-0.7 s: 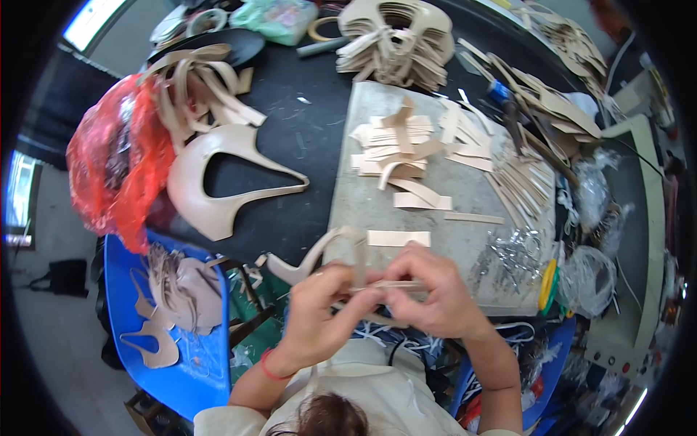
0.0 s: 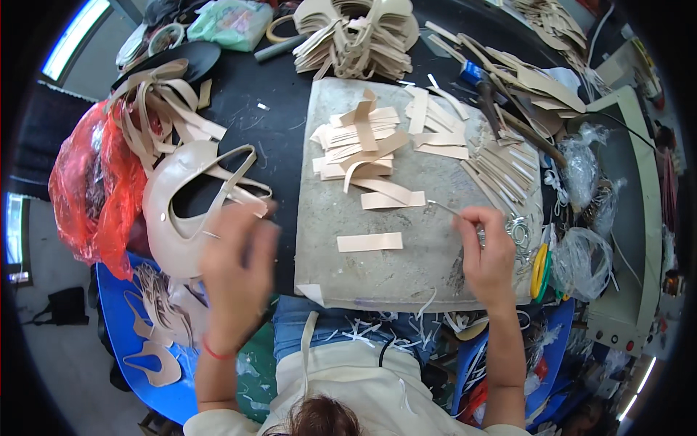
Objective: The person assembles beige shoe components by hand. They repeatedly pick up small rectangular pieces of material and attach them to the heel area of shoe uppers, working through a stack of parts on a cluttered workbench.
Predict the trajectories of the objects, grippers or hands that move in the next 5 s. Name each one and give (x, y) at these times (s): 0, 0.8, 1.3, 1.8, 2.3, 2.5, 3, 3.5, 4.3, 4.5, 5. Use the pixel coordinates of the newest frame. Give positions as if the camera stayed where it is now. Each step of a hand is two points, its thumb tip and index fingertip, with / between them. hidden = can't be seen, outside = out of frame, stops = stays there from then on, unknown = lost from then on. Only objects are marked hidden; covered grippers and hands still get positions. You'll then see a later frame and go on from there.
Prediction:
beige shoe upper with straps: (185, 207) (181, 216) (181, 216) (181, 216) (181, 216) (181, 216) (181, 216) (181, 216) (155, 182) (193, 197) (210, 206)
narrow beige strip: (444, 208) (368, 289) (315, 254) (356, 273) (357, 277) (361, 278) (365, 275) (352, 269) (402, 250) (294, 245) (257, 255)
left hand: (264, 226)/(263, 205) (371, 295)/(368, 290) (306, 256)/(315, 248) (348, 277)/(358, 268) (349, 280)/(361, 273) (351, 280)/(364, 273) (359, 278)/(371, 266) (348, 274)/(358, 261) (191, 219)/(192, 196) (241, 282)/(249, 272) (262, 302)/(250, 274)
right hand: (453, 228)/(458, 222) (390, 295)/(386, 282) (426, 325)/(419, 308) (498, 250)/(499, 238) (473, 266)/(477, 257) (480, 270)/(482, 262) (410, 302)/(411, 282) (406, 306)/(421, 276) (401, 272)/(392, 259) (305, 262)/(294, 254) (275, 264)/(269, 257)

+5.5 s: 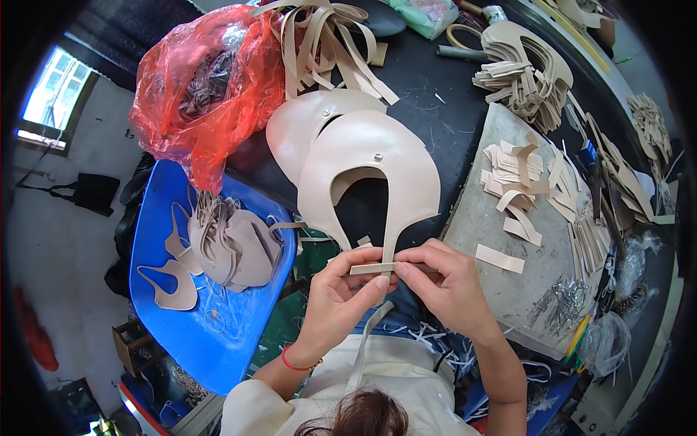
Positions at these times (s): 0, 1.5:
narrow beige strip: (374, 268) (388, 274)
left hand: (382, 277)/(381, 252) (385, 274)/(390, 266)
right hand: (403, 268)/(397, 259) (408, 278)/(410, 267)

